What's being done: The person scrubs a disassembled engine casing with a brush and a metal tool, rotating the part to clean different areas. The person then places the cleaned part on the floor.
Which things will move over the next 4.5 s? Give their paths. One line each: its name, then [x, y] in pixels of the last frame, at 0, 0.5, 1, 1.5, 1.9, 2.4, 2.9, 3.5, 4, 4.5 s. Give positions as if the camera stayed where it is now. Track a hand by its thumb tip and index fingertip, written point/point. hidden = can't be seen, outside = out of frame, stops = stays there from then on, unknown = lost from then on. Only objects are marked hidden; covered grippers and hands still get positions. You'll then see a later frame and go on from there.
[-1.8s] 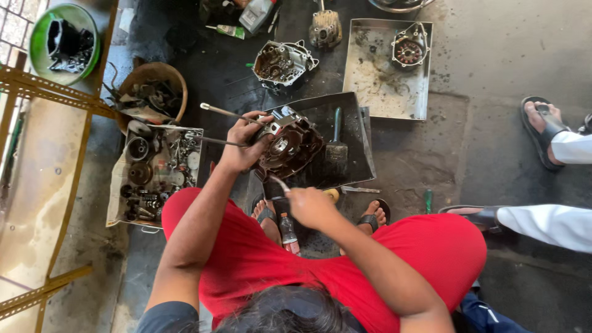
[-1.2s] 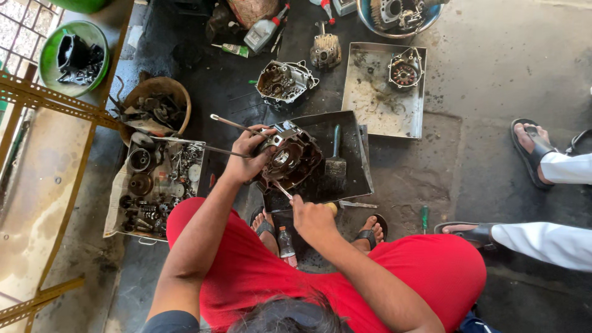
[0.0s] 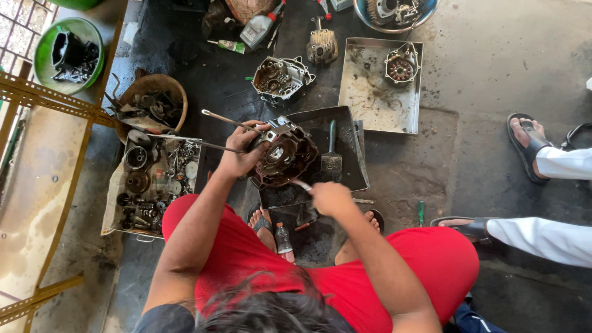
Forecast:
pink and white toothbrush: [303, 186] [329, 170] [285, 176] [295, 184] [318, 178] stops
green-handled paintbrush: [331, 157] [331, 157] [331, 157] [331, 157] [331, 157] [339, 153] [342, 145] [309, 158] [309, 156] [291, 160]
left hand: [268, 145]/[268, 127] [264, 137]/[263, 120] [263, 138]/[262, 121] [269, 141]/[268, 122] [268, 140]/[267, 120] [260, 136]/[259, 118] [256, 130]/[253, 113] [261, 136]/[261, 120] [259, 136]/[259, 119] [260, 140]/[262, 125]
right hand: [314, 197]/[316, 195] [333, 173]/[340, 175] [290, 183]/[291, 191] [306, 189]/[311, 189] [333, 163]/[336, 154] [330, 169]/[354, 152] [333, 157]/[338, 150] [304, 154]/[305, 141] [302, 160]/[294, 146] [278, 164]/[267, 151]

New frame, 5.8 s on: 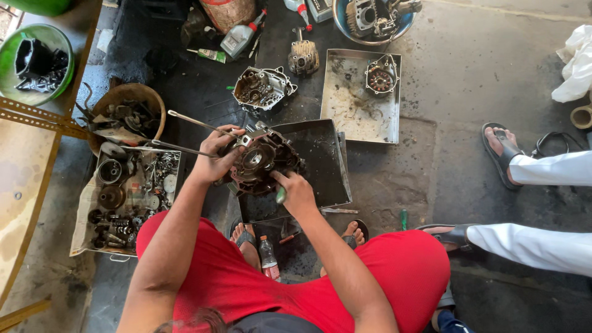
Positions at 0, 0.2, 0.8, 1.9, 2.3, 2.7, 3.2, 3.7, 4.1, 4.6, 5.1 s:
engine casing with two long studs: [264, 160] [263, 158] [263, 159] [263, 173] [281, 162] [291, 138] [346, 74] [354, 101] [359, 108] stops
green-handled paintbrush: [281, 185] [280, 178] [311, 179] [342, 178] stops
left hand: [242, 149]/[243, 133] [242, 149]/[242, 132] [239, 155]/[236, 122] [248, 216]/[230, 194] [268, 189]/[258, 159] [294, 186]/[302, 169] [276, 104]/[290, 53] [205, 132]/[197, 111] [216, 164]/[208, 152] [218, 181]/[213, 174] [212, 188]/[209, 185]
right hand: [282, 182]/[274, 170] [269, 183]/[266, 171] [306, 181]/[303, 169] [348, 193]/[354, 181] [331, 186]/[334, 182] [308, 221]/[279, 208] [364, 111]/[351, 120] [354, 133]/[361, 129] [357, 133]/[366, 123] [308, 66]/[329, 41] [295, 50]/[323, 19]

